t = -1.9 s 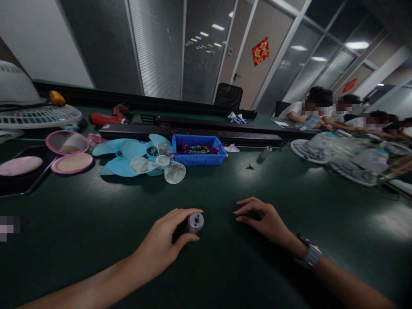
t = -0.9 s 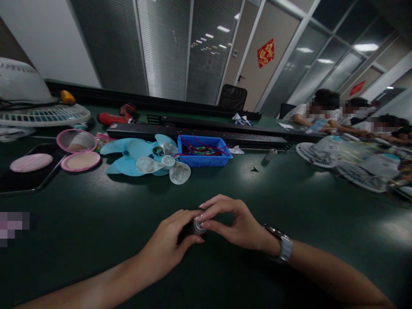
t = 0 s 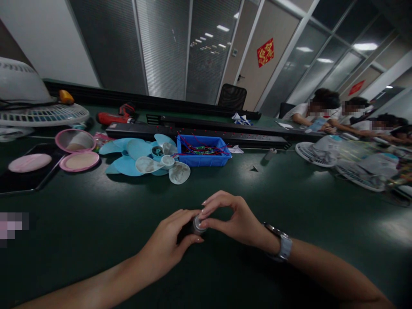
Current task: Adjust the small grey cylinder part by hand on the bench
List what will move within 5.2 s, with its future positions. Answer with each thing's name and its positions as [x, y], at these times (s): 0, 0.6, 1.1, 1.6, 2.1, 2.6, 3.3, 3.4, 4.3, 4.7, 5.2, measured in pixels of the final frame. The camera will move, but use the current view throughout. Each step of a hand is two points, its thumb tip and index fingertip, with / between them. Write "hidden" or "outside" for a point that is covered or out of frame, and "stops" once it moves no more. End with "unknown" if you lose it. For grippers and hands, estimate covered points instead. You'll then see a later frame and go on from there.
right hand: [201, 229]/[201, 218] [241, 218]/[242, 212] [244, 224]/[243, 216] [201, 229]/[200, 221] [203, 230]/[200, 219] [200, 227]/[199, 221] [204, 230]/[200, 216] [202, 229]/[201, 219] [200, 226]/[199, 218] [240, 221]/[240, 216] [237, 224]/[236, 217]

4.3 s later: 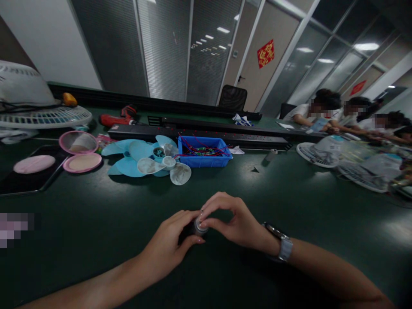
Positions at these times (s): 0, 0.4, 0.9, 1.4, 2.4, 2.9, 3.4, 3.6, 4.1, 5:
left hand: [200, 236]/[206, 224] [199, 236]/[208, 215] [199, 236]/[208, 215] [200, 236]/[206, 222] [200, 237]/[206, 224] [201, 237]/[206, 221] [201, 235]/[207, 219] [201, 235]/[206, 223] stops
right hand: [201, 227]/[200, 219] [241, 222]/[241, 217] [238, 225]/[237, 218] [204, 231]/[200, 221] [201, 228]/[199, 218] [207, 229]/[203, 219] [210, 229]/[204, 223] [210, 228]/[202, 219] [205, 227]/[203, 221] [202, 230]/[201, 218]

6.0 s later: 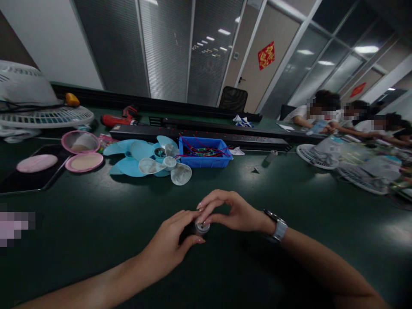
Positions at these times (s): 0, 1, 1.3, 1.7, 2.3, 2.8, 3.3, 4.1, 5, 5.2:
right hand: [207, 226]/[200, 217] [206, 233]/[197, 226] [205, 226]/[199, 225] [201, 229]/[202, 223] [207, 228]/[197, 220] [203, 228]/[205, 223] [207, 229]/[197, 217] [202, 231]/[202, 220] [206, 232]/[208, 226] [210, 237]/[206, 224]

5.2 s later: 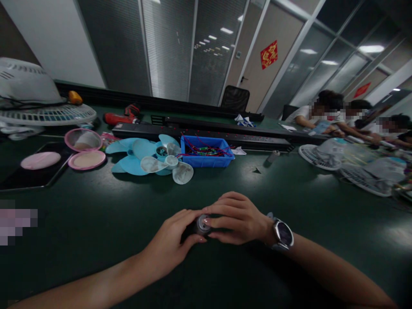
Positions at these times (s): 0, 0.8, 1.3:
right hand: [212, 236]/[208, 224] [208, 223]/[205, 220] [204, 221]/[213, 225]

